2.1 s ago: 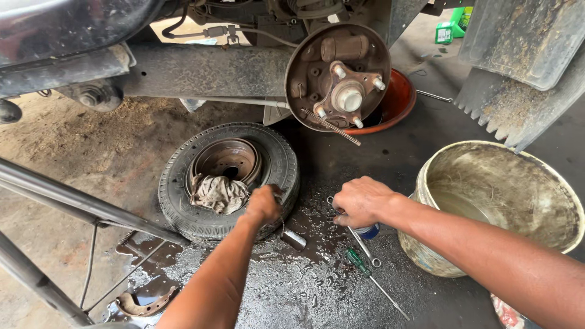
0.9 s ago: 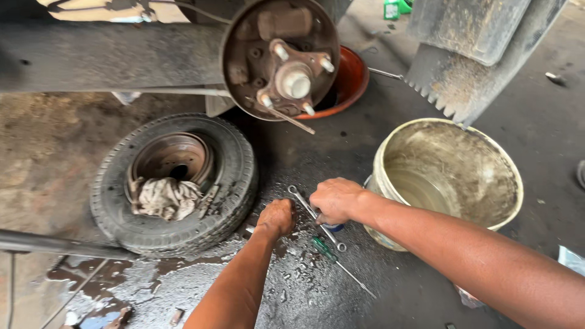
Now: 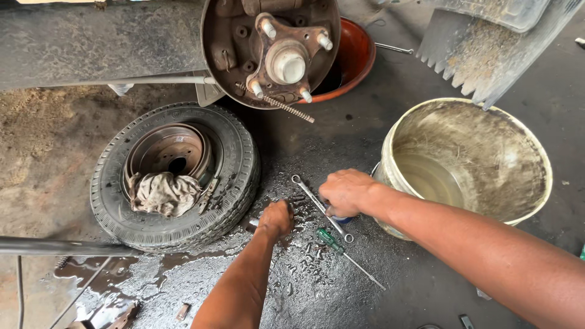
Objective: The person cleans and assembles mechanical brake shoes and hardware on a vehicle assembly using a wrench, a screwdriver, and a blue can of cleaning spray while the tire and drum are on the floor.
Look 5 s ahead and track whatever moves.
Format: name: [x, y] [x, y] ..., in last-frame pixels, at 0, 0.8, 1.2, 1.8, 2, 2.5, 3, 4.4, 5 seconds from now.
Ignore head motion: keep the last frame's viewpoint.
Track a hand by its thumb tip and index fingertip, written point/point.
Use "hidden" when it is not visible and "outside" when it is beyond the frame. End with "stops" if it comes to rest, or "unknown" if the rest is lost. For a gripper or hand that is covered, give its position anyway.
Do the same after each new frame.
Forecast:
blue can with white label: [341, 218] [355, 215] [348, 217] [349, 224] [334, 224] [344, 219] [348, 231] [327, 222] [398, 163]
small dark brake spring: [294, 206] [295, 205] [296, 205] [301, 224] [297, 212] [286, 183] [222, 189] [202, 213] [202, 213]
left hand: [289, 215]/[285, 213] [307, 199]/[307, 205] [300, 187]/[305, 192] [308, 203]/[308, 210] [311, 204]/[313, 204] [293, 184]/[285, 191] [224, 196]/[223, 189] [317, 253]/[320, 241] [282, 204]/[284, 204]
right hand: [329, 216]/[333, 205] [324, 214]/[322, 205] [310, 209]/[312, 201] [312, 220]/[311, 209] [306, 225]/[302, 214] [310, 214]/[312, 205] [315, 232]/[318, 214] [328, 221]/[331, 210] [402, 127]/[418, 133]

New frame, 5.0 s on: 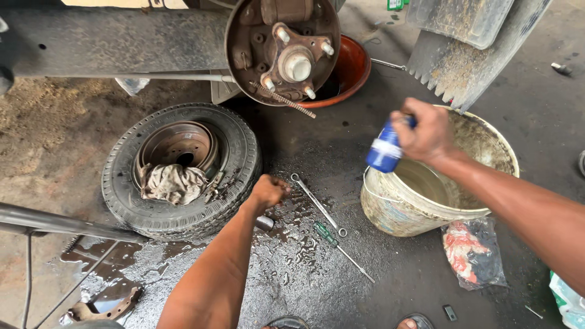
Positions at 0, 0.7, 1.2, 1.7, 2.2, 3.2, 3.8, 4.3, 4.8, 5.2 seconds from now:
blue can with white label: [388, 146] hidden hidden [403, 147] [328, 189] [330, 183] [354, 182] [340, 177] [359, 187] [341, 193]
small metal brake clips and pins: [284, 187] [291, 186] [286, 186] [291, 186] [289, 183] hidden [297, 179] [294, 170] [281, 167] [271, 168]
left hand: [286, 189]/[288, 191] [292, 179]/[296, 182] [283, 169]/[288, 180] [288, 177]/[295, 178] [307, 179]/[307, 172] [300, 174]/[303, 177] [297, 178]/[298, 181] [295, 173]/[299, 174] [281, 171]/[275, 166] [270, 176]/[267, 169]
right hand: [392, 116]/[405, 122] [384, 183]/[386, 180] [383, 169]/[387, 167] [379, 138]/[383, 128] [297, 184]/[294, 181] [297, 179]/[292, 176] [322, 178]/[323, 175] [304, 173]/[304, 167] [325, 182]/[327, 175] [312, 185]/[316, 178]

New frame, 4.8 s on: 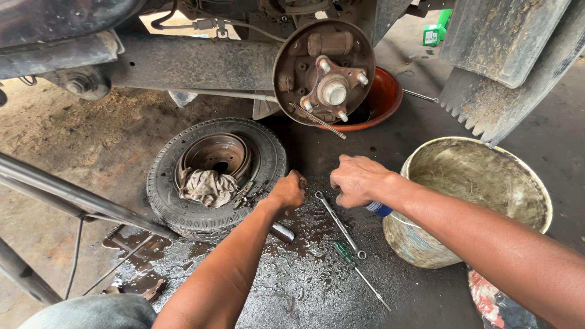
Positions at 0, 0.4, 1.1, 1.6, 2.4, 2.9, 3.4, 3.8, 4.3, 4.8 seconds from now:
blue can with white label: [378, 207] [360, 211] [354, 222] [370, 197] hidden hidden hidden [426, 186] [379, 201] [354, 178]
small metal brake clips and pins: [303, 183] [293, 182] [246, 183] [253, 186] [247, 198] stops
small brake retaining hardware: hidden hidden hidden hidden hidden hidden hidden [317, 213] [329, 184] [319, 174]
left hand: [303, 186]/[298, 181] [292, 189]/[290, 183] [241, 187]/[241, 183] [250, 191]/[254, 186] [300, 208]/[300, 206] [317, 210]/[317, 201] [313, 219]/[314, 211] [316, 206]/[316, 212] [335, 182]/[336, 185] [322, 178]/[323, 179]
right hand: [346, 199]/[347, 193] [333, 200]/[337, 195] [333, 209]/[335, 205] [361, 180]/[366, 173] [409, 214]/[412, 214] [399, 203]/[400, 208] [404, 196]/[407, 197] [424, 181]/[421, 171] [344, 191]/[344, 177] [351, 190]/[352, 183]

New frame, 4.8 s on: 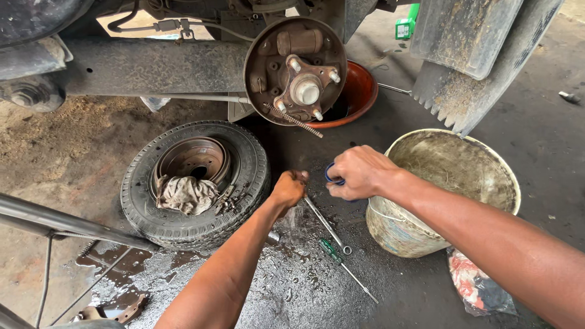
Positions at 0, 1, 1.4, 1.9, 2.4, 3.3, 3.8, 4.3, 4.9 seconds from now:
blue can with white label: [336, 179] [331, 182] [321, 207] [333, 180] [389, 122] [360, 111] stops
small brake retaining hardware: [302, 176] [247, 170] [231, 186] [235, 208] stops
left hand: [306, 179]/[307, 181] [252, 184]/[251, 173] [230, 194]/[225, 185] [268, 148]/[262, 141] [284, 114]/[264, 102] [273, 104]/[269, 90] [272, 94]/[269, 81] [270, 90]/[271, 87] [243, 106]/[250, 110]
right hand: [334, 192]/[334, 184] [327, 191]/[332, 184] [315, 204]/[320, 199] [328, 178]/[338, 170] [365, 99]/[387, 93] [343, 90]/[348, 77] [342, 87]/[346, 74] [342, 84]/[347, 73] [347, 89]/[352, 75]

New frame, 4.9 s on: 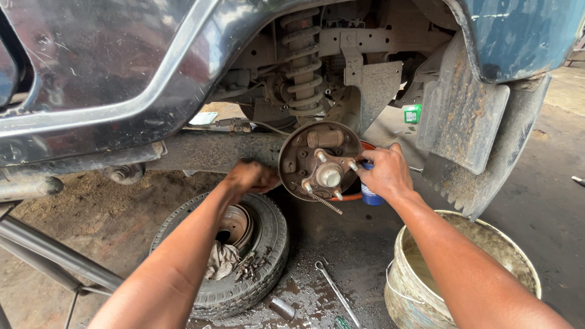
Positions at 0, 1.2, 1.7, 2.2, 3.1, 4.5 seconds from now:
blue can with white label: [370, 187] [368, 249] [363, 243] [361, 242] [367, 276] [356, 272]
small brake hold-down pins: hidden hidden hidden hidden [321, 263] [323, 250]
left hand: [266, 180]/[272, 182] [319, 249]/[321, 246] [322, 257]/[325, 254] [323, 258]/[326, 256] [323, 253]/[323, 263] [320, 251]/[323, 259]
right hand: [356, 170]/[360, 159] [368, 248]/[370, 239] [364, 243]/[367, 236] [363, 243]/[367, 235] [340, 264]/[341, 254] [330, 266]/[335, 255]

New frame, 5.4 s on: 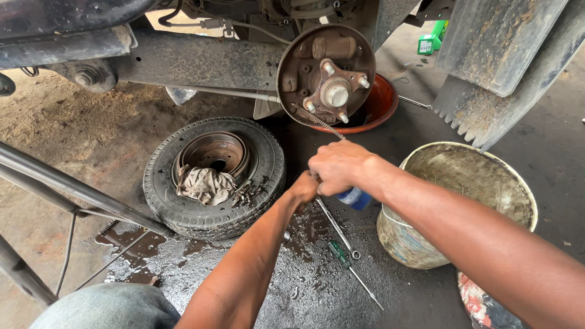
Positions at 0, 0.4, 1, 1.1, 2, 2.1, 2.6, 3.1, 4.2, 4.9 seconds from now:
blue can with white label: [354, 196] [372, 193] [340, 191] [340, 190] [357, 195] [354, 197] [358, 187] [345, 197] [331, 207] [327, 212]
small brake hold-down pins: [316, 179] [321, 179] [313, 170] [314, 171] [313, 186] [312, 186] [316, 180] [307, 175] hidden [231, 190]
left hand: [326, 183]/[328, 183] [322, 174]/[327, 186] [318, 169]/[323, 173] [316, 171]/[322, 178] [319, 181]/[324, 185] [320, 178]/[323, 180] [318, 178]/[312, 188] [303, 186]/[308, 176] [235, 193]/[234, 189] [226, 196]/[221, 196]
right hand: [327, 186]/[324, 180] [345, 187]/[346, 176] [323, 188]/[327, 179] [324, 187]/[328, 178] [326, 193]/[328, 182] [323, 193]/[326, 181] [343, 186]/[348, 175] [333, 193]/[337, 184] [324, 204]/[329, 196] [320, 211]/[325, 202]

